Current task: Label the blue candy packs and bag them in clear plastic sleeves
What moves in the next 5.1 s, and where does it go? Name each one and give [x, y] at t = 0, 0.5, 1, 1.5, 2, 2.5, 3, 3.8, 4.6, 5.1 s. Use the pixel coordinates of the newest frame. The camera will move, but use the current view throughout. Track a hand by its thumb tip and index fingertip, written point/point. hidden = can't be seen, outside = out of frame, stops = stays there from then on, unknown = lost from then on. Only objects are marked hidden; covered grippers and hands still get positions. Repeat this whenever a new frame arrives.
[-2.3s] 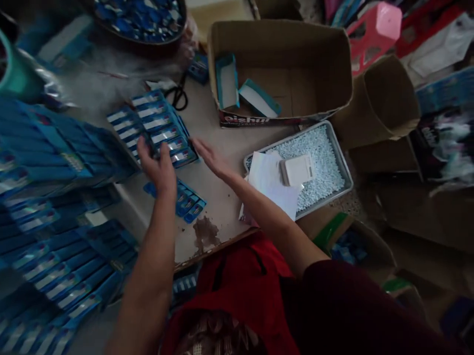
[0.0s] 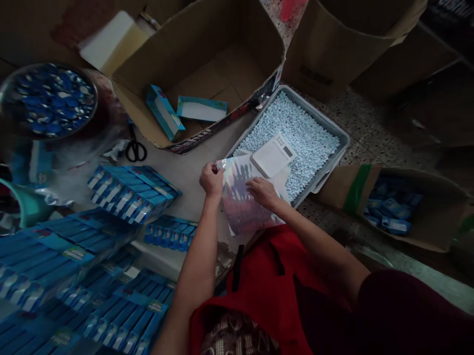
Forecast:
holographic label sheet: [247, 195] [237, 203] [226, 209] [235, 215] [234, 220] [239, 219] [241, 218] [240, 214] [239, 211] [234, 201]
left hand: [223, 170]/[218, 167] [198, 192]/[194, 193] [186, 209]/[182, 219] [213, 194]/[217, 198] [229, 203]/[226, 196] [226, 196]/[229, 198] [221, 200]/[222, 202] [208, 204]/[211, 204] [195, 204]/[194, 209] [186, 202]/[189, 210]
right hand: [248, 189]/[244, 186] [249, 178]/[251, 168] [219, 170]/[227, 171] [222, 190]/[221, 186] [225, 200]/[235, 198] [231, 191]/[234, 196] [230, 193]/[229, 197] [214, 197]/[215, 199] [205, 191]/[209, 195] [190, 209]/[191, 206]

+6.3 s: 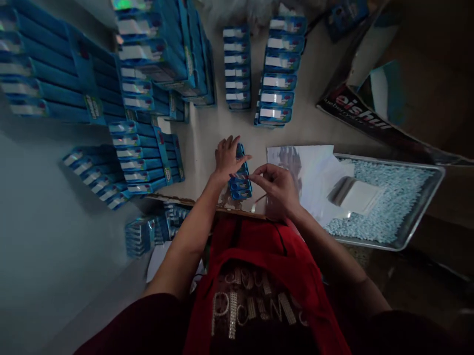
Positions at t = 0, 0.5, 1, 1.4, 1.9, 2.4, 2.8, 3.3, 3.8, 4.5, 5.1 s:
holographic label sheet: [296, 182] [296, 182] [296, 182] [296, 182] [296, 182] [296, 182] [296, 182] [296, 182] [294, 185] [289, 188] [287, 190]
tray of blue candy packs: [238, 176] [236, 173] [236, 173] [236, 173] [236, 173] [236, 173] [236, 173] [236, 173] [233, 167] stops
holographic label strip: [243, 177] [228, 166] [225, 153] stops
left hand: [246, 152]/[238, 138] [219, 162]/[225, 165] [219, 150]/[217, 155] [220, 149]/[218, 155] [214, 155]/[216, 159] [221, 165]/[219, 171] [221, 160]/[219, 167] [223, 163]/[216, 163] [275, 153]/[278, 146] [274, 152]/[273, 155] [272, 155]/[270, 160]
right hand: [247, 174]/[254, 179] [225, 163]/[236, 167] [229, 148]/[234, 152] [230, 149]/[235, 152] [232, 141]/[246, 144] [227, 159]/[241, 155] [235, 157]/[243, 152] [244, 157]/[250, 149] [294, 170]/[293, 167] [281, 161]/[274, 151] [281, 168]/[272, 159]

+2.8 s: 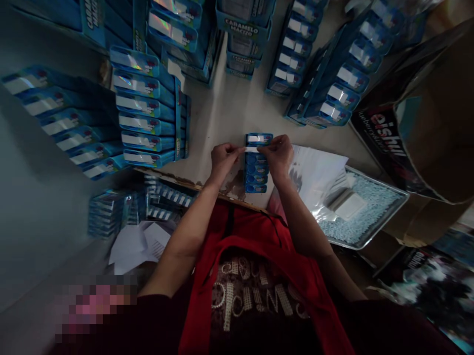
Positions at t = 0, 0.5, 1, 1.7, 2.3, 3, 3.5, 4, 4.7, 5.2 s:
holographic label sheet: [304, 182] [304, 182] [301, 186] [295, 188] [294, 189] [293, 188] [293, 186] stops
left hand: [246, 146]/[240, 152] [241, 149]/[233, 147] [298, 152]/[301, 145] [295, 150]/[292, 153] [294, 153]/[290, 158] [291, 153]/[290, 157] [290, 151]/[290, 155] [290, 151]/[291, 155] [289, 150]/[290, 154] [295, 148]/[295, 146]
right hand: [261, 147]/[271, 143] [269, 148]/[278, 142] [309, 172]/[308, 169] [299, 161]/[295, 150] [298, 169]/[292, 157] [294, 171]/[289, 168] [293, 175]/[288, 171] [296, 173]/[294, 170] [294, 170]/[290, 167] [293, 171]/[290, 168]

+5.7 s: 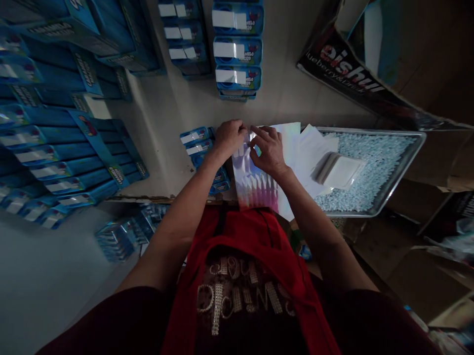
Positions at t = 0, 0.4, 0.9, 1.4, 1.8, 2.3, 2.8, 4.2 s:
holographic label strip: hidden hidden [256, 176] [233, 181] [198, 166] [198, 160] stops
left hand: [242, 131]/[246, 133] [241, 129]/[245, 133] [243, 121]/[245, 128] [226, 176]/[221, 177] [190, 165]/[189, 168] [189, 159]/[189, 163] unknown
right hand: [253, 149]/[250, 147] [252, 153]/[247, 152] [261, 174]/[266, 175] [239, 183]/[248, 185] [205, 160]/[211, 163] [208, 155]/[212, 158] [202, 150]/[221, 153] [214, 166]/[220, 160]

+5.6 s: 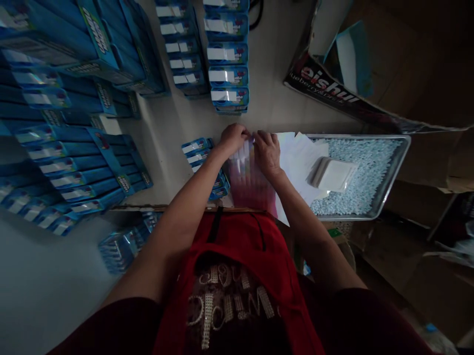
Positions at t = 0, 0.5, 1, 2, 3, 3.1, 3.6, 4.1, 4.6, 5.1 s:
holographic label strip: hidden hidden hidden [248, 159] [223, 202] [216, 200] [208, 186] [211, 183] [205, 187] [205, 187]
left hand: [247, 137]/[248, 138] [246, 141]/[248, 140] [244, 139]/[247, 138] [244, 132]/[247, 130] [215, 199]/[215, 201] [209, 200]/[210, 201] [199, 187]/[201, 188] [203, 185]/[205, 185] [197, 199]/[202, 198] [202, 207]/[203, 209]
right hand: [257, 143]/[251, 134] [258, 138]/[256, 141] [253, 145]/[249, 134] [254, 159]/[256, 164] [225, 199]/[235, 202] [219, 195]/[228, 198] [213, 180]/[219, 183] [216, 179]/[226, 178] [204, 182]/[221, 183] [210, 202]/[221, 194]

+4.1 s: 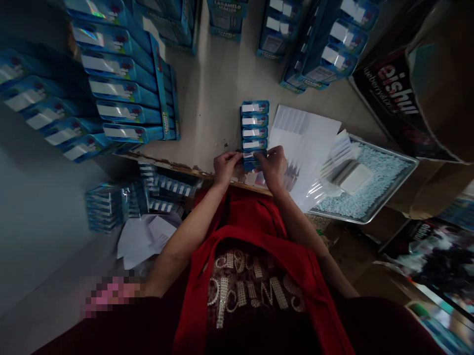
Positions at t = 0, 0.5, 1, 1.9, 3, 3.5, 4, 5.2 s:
tray of blue candy packs: [255, 135] [255, 135] [255, 135] [255, 135] [253, 139] [302, 4] outside outside
holographic label strip: hidden [258, 168] [250, 175] [250, 167] hidden hidden hidden hidden
left hand: [243, 153]/[242, 155] [248, 164]/[245, 165] [245, 174]/[240, 177] [243, 165]/[240, 168] [249, 135]/[242, 134] unknown
right hand: [257, 151]/[265, 154] [268, 146]/[274, 154] [256, 171]/[265, 166] [258, 162]/[267, 162] [267, 136]/[257, 128] outside outside unknown

